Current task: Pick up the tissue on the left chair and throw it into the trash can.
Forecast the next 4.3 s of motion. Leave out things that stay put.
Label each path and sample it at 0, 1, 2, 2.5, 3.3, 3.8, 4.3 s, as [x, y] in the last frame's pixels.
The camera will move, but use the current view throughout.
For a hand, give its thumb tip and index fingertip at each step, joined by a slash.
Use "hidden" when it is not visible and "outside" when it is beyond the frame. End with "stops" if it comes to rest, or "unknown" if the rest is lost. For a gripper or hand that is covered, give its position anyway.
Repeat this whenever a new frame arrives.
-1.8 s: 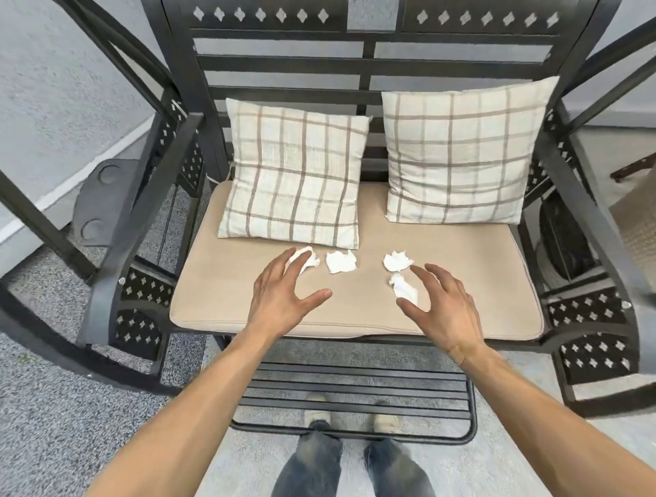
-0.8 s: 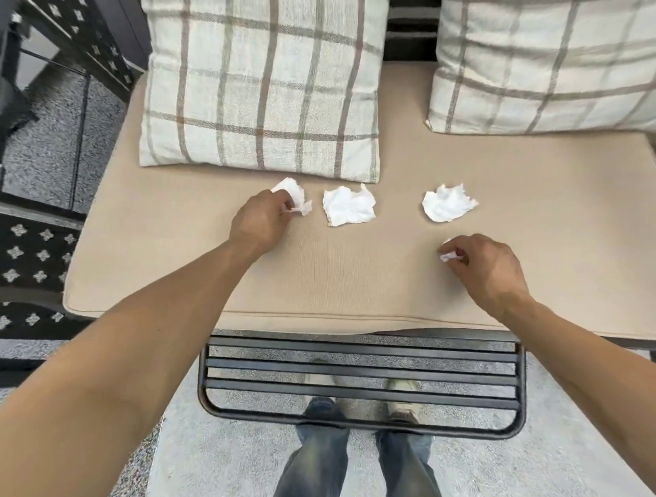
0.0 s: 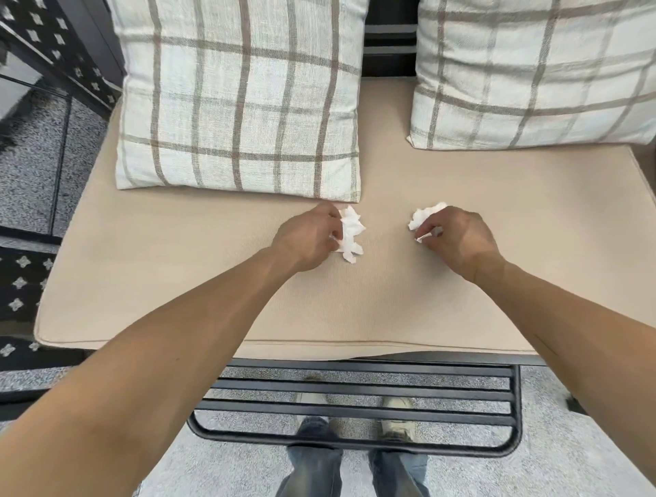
crumpled white tissue: [342, 246] [414, 250] hidden hidden hidden hidden hidden
crumpled white tissue: [351, 230] [417, 251] hidden hidden hidden hidden hidden
crumpled white tissue: [426, 236] [636, 277] hidden hidden hidden hidden hidden
crumpled white tissue: [425, 216] [645, 246] hidden hidden hidden hidden hidden
left hand: [336, 241]/[337, 238] [386, 235]/[412, 226] unknown
right hand: [425, 240]/[416, 240] [654, 294]/[631, 282] unknown

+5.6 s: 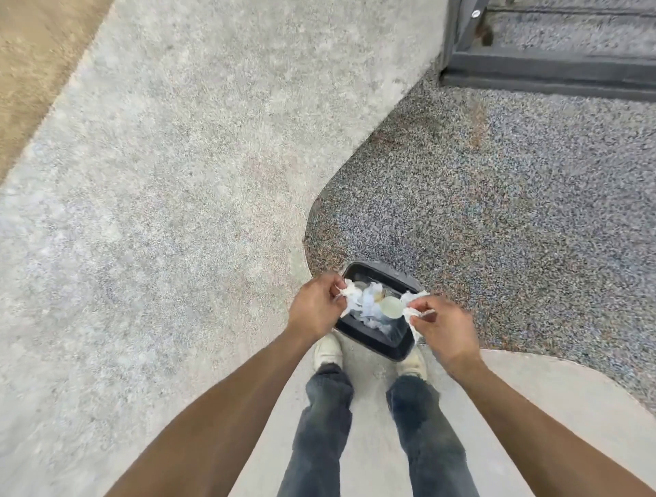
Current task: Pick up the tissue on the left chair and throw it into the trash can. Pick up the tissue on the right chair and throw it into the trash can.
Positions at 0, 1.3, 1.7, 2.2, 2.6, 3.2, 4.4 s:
left hand: [341, 299]/[343, 289] [350, 290]/[337, 262] [204, 473]/[96, 299] unknown
right hand: [414, 321]/[409, 310] [383, 276]/[386, 235] [204, 402]/[171, 184] unknown

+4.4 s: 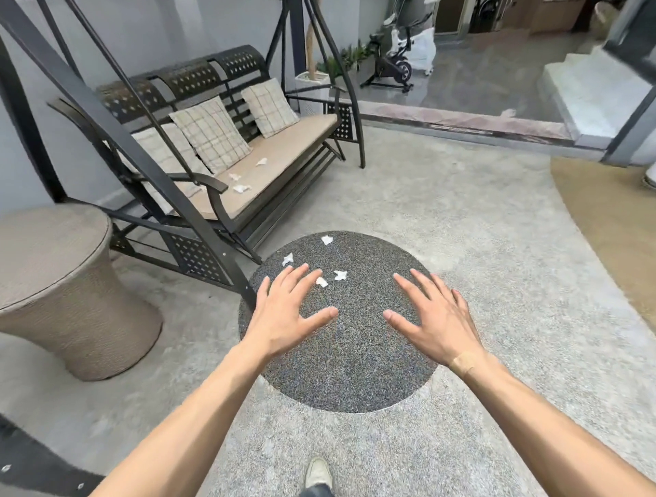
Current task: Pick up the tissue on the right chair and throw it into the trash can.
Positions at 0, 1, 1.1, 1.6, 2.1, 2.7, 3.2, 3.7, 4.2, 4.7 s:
left hand: [335, 308]/[319, 267] [345, 158]/[331, 145] [344, 153]/[330, 141] [322, 128]/[310, 119] [299, 108]/[289, 105] [289, 96]/[274, 95] [266, 102]/[250, 103] [232, 109]/[217, 112] [227, 137]/[211, 139] [248, 180]/[232, 181]
right hand: [387, 311]/[398, 270] [370, 162]/[374, 149] [369, 156]/[372, 144] [342, 131]/[344, 122] [316, 112]/[317, 105] [301, 96]/[296, 92] [278, 98]/[270, 95] [246, 105]/[239, 104] [245, 127]/[241, 126] [261, 157]/[256, 157]

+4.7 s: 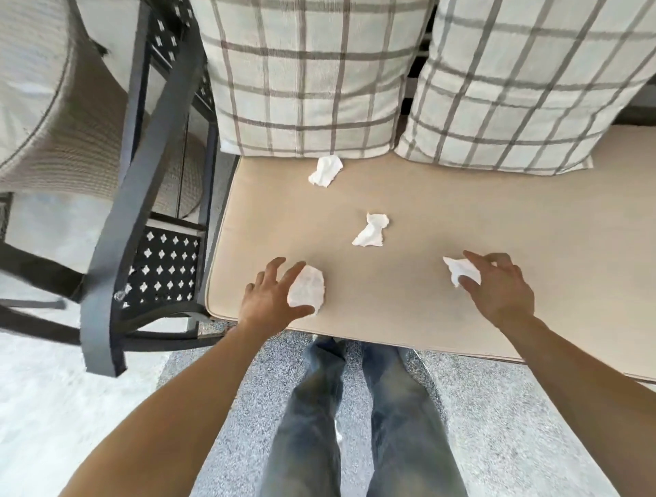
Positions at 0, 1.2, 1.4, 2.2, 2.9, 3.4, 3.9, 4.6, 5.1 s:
crumpled white tissue: [308, 289] [331, 181] [333, 183] [277, 197] outside outside outside outside outside
crumpled white tissue: [326, 170] [332, 164] [335, 165] [292, 194] outside outside outside outside outside
crumpled white tissue: [461, 271] hidden hidden [363, 219] [86, 240] outside outside outside outside
crumpled white tissue: [372, 231] [364, 234] [363, 236] [344, 203] [81, 252] outside outside outside outside
left hand: [313, 310]/[302, 263] [320, 187]/[326, 187] [326, 184]/[328, 186] [267, 202]/[283, 193] outside outside outside outside outside
right hand: [464, 278]/[469, 254] [368, 242]/[367, 243] [370, 239]/[368, 240] [355, 207]/[349, 199] [97, 250]/[53, 245] outside outside outside outside

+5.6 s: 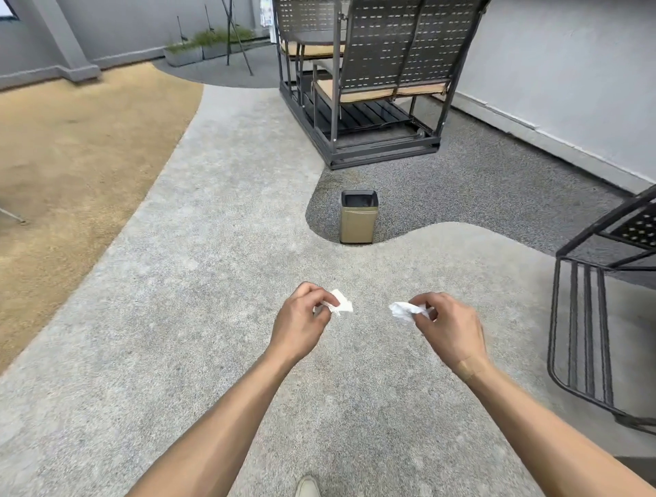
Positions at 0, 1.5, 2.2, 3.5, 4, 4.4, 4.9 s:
crumpled white tissue: [330, 307] [353, 136] [361, 115] [353, 158] [352, 198] hidden hidden
crumpled white tissue: [341, 301] [359, 130] [365, 110] [355, 155] [352, 195] [352, 199] hidden
crumpled white tissue: [418, 310] [389, 133] [387, 111] [378, 158] [368, 199] hidden hidden
crumpled white tissue: [402, 309] [381, 133] [381, 112] [373, 159] [365, 199] [364, 201] hidden
left hand: [327, 305]/[337, 303] [353, 132]/[357, 130] [361, 110]/[364, 109] [353, 155]/[353, 156] [350, 195]/[351, 195] [352, 199]/[352, 199] [359, 168]/[358, 167]
right hand: [414, 309]/[408, 300] [387, 134]/[385, 131] [386, 111]/[384, 108] [377, 158]/[377, 158] [368, 198]/[368, 199] [364, 200]/[365, 202] [369, 167]/[371, 166]

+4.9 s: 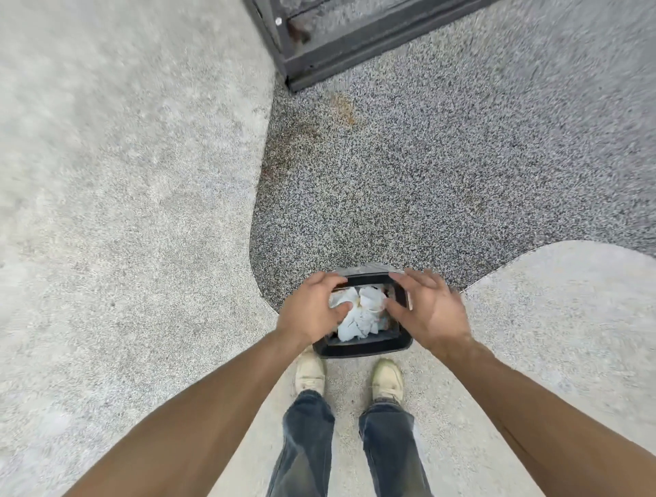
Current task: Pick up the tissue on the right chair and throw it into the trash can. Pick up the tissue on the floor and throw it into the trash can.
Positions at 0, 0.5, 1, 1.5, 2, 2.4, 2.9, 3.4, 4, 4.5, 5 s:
left hand: [351, 303]/[346, 276] outside unknown
right hand: [385, 296]/[394, 265] outside unknown

